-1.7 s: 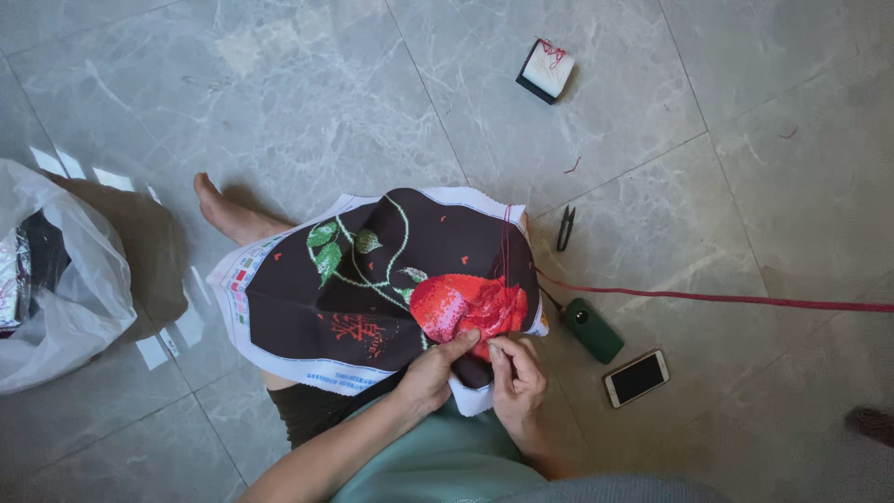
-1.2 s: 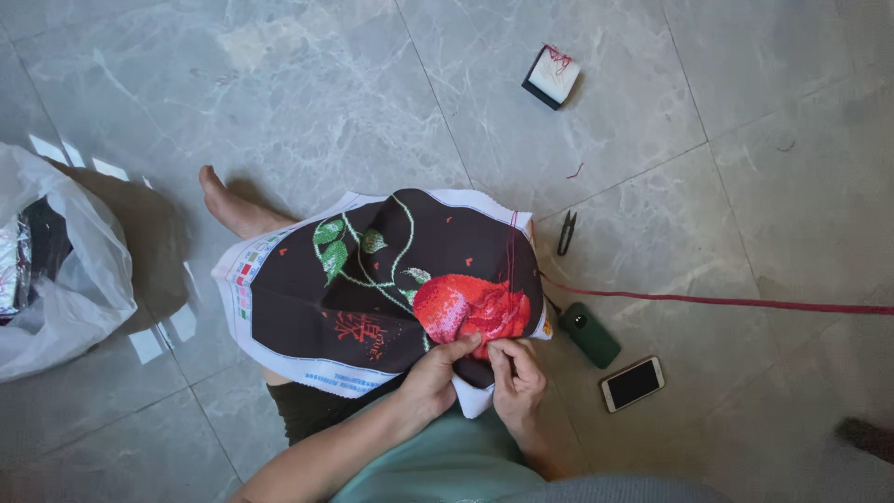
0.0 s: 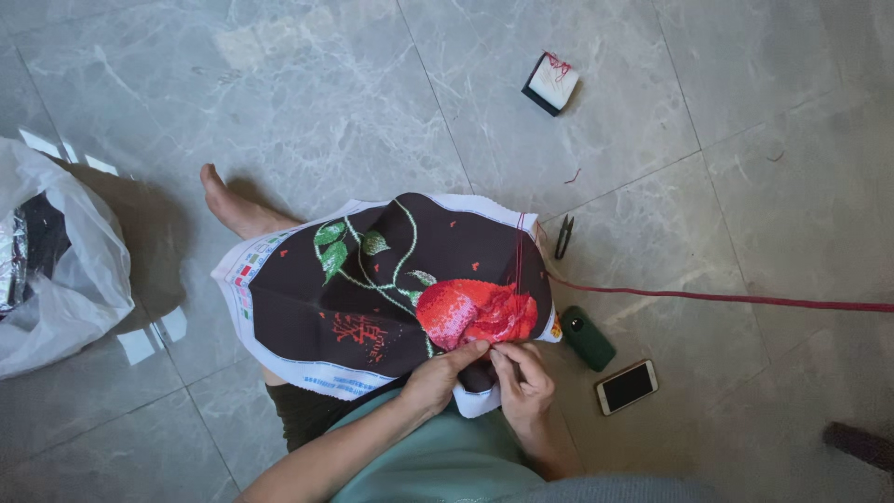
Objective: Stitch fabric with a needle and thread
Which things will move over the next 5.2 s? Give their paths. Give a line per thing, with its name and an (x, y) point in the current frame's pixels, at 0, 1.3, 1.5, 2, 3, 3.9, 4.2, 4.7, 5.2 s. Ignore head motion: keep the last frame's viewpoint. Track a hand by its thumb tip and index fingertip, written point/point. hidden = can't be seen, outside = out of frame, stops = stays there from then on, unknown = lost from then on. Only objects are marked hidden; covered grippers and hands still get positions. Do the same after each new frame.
black cross-stitch fabric with red rose: (391, 296) (391, 297) (392, 299) (382, 299) (371, 295) (387, 303) (388, 303) (385, 296) (381, 291)
needle with red thread: (492, 347) (493, 347) (494, 346) (490, 342) (415, 223) (475, 290) (469, 300) (467, 302) (474, 304)
left hand: (484, 344)/(490, 338) (485, 344)/(492, 338) (484, 344)/(493, 338) (464, 336)/(483, 324) (457, 322)/(460, 331) (386, 440)/(336, 446) (487, 258)/(469, 252) (491, 239)/(476, 238) (475, 302)/(471, 288)
right hand: (496, 354)/(495, 346) (497, 352)/(502, 347) (499, 355)/(502, 346) (502, 345)/(499, 335) (425, 228)/(426, 240) (472, 290)/(493, 290) (466, 296)/(487, 295) (464, 299)/(481, 301) (469, 306)/(481, 302)

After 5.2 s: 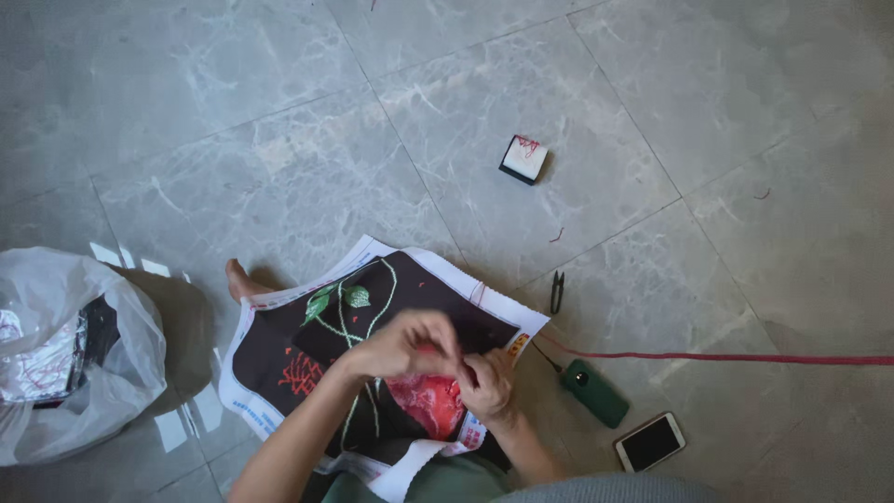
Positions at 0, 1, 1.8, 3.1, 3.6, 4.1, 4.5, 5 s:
black cross-stitch fabric with red rose: (373, 356) (362, 364) (356, 364) (383, 348) (387, 353) (392, 341) (386, 337) (381, 341)
needle with red thread: (460, 362) (457, 376) (435, 328) (457, 328) (464, 317) (461, 355) (457, 355) (438, 347)
left hand: (450, 358)/(445, 346) (473, 331)/(480, 327) (460, 466)/(470, 432) (358, 414)/(367, 405) (380, 419)/(389, 416) (402, 385)/(409, 379) (422, 348)/(418, 353) (426, 365)/(419, 358)
right hand: (454, 364)/(466, 360) (455, 366)/(458, 373) (444, 323)/(434, 326) (453, 330)/(463, 317) (462, 323)/(469, 305) (452, 371)/(468, 341) (454, 373)/(457, 344) (453, 360)/(436, 350)

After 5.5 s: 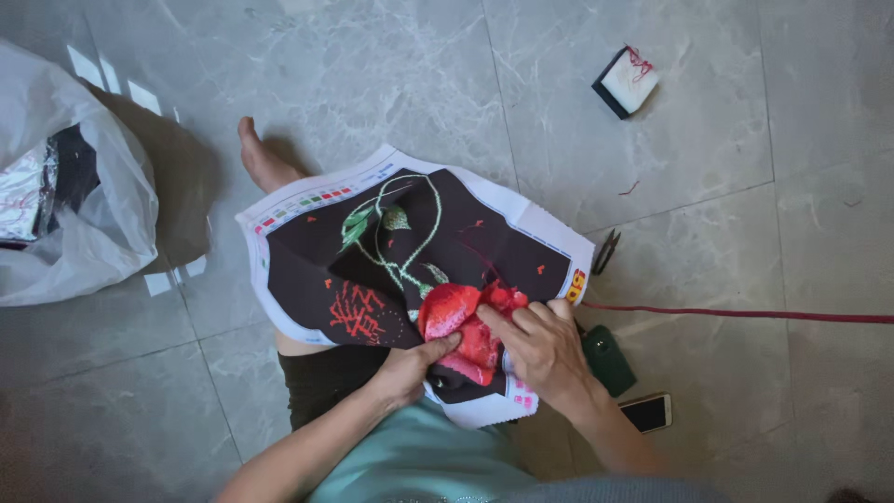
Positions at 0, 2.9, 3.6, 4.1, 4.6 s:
needle with red thread: (481, 310) (701, 381) (496, 357) (491, 344) (489, 342)
right hand: (499, 334)/(478, 313) (717, 419)/(698, 408) (509, 373)/(505, 361) (497, 364)/(494, 344) (501, 362)/(493, 343)

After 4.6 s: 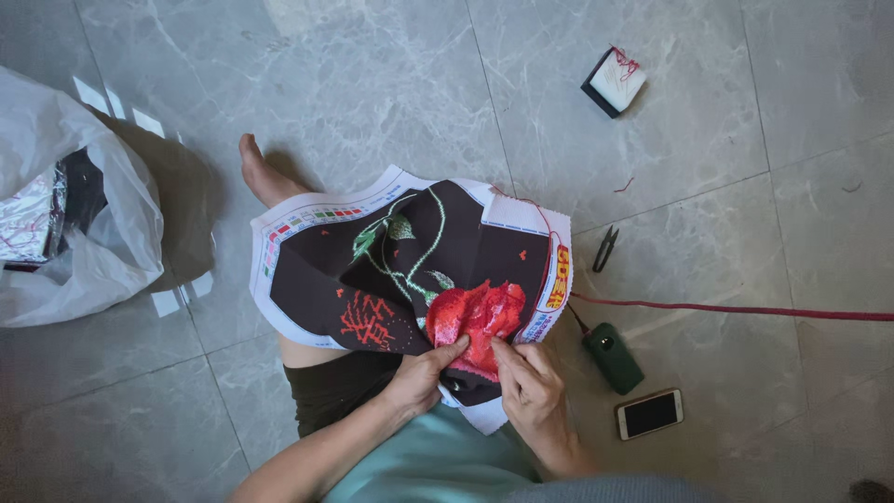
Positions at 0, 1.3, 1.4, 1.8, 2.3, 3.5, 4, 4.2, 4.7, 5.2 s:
right hand: (503, 357)/(494, 338) (503, 353)/(492, 341) (502, 354)/(493, 341) (502, 352)/(497, 343) (502, 351)/(494, 345) (498, 354)/(494, 351) (497, 352)/(496, 351) (497, 352)/(497, 349) (497, 347)/(496, 344) (486, 344)/(478, 342)

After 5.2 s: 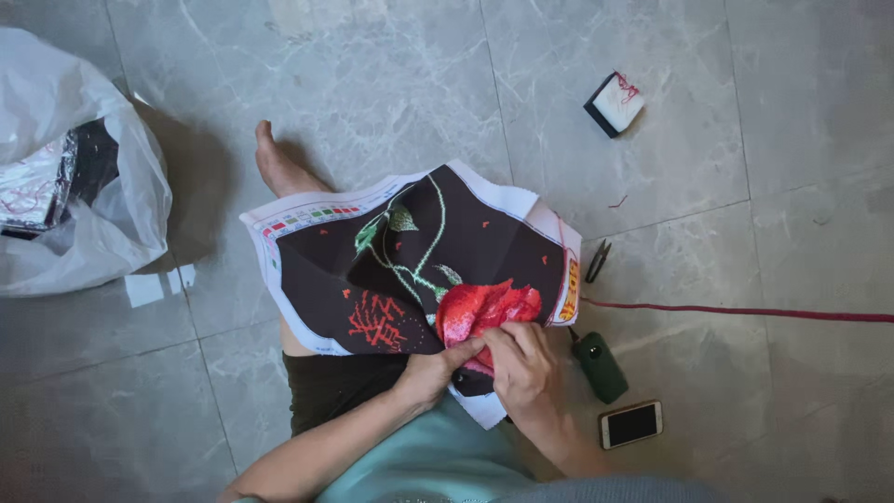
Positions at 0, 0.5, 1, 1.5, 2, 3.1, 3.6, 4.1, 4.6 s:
needle with red thread: (483, 335) (476, 282) (602, 38) (560, 235) (545, 303) (497, 334) stops
right hand: (494, 337)/(485, 335) (484, 284)/(482, 288) (606, 56)/(609, 44) unknown

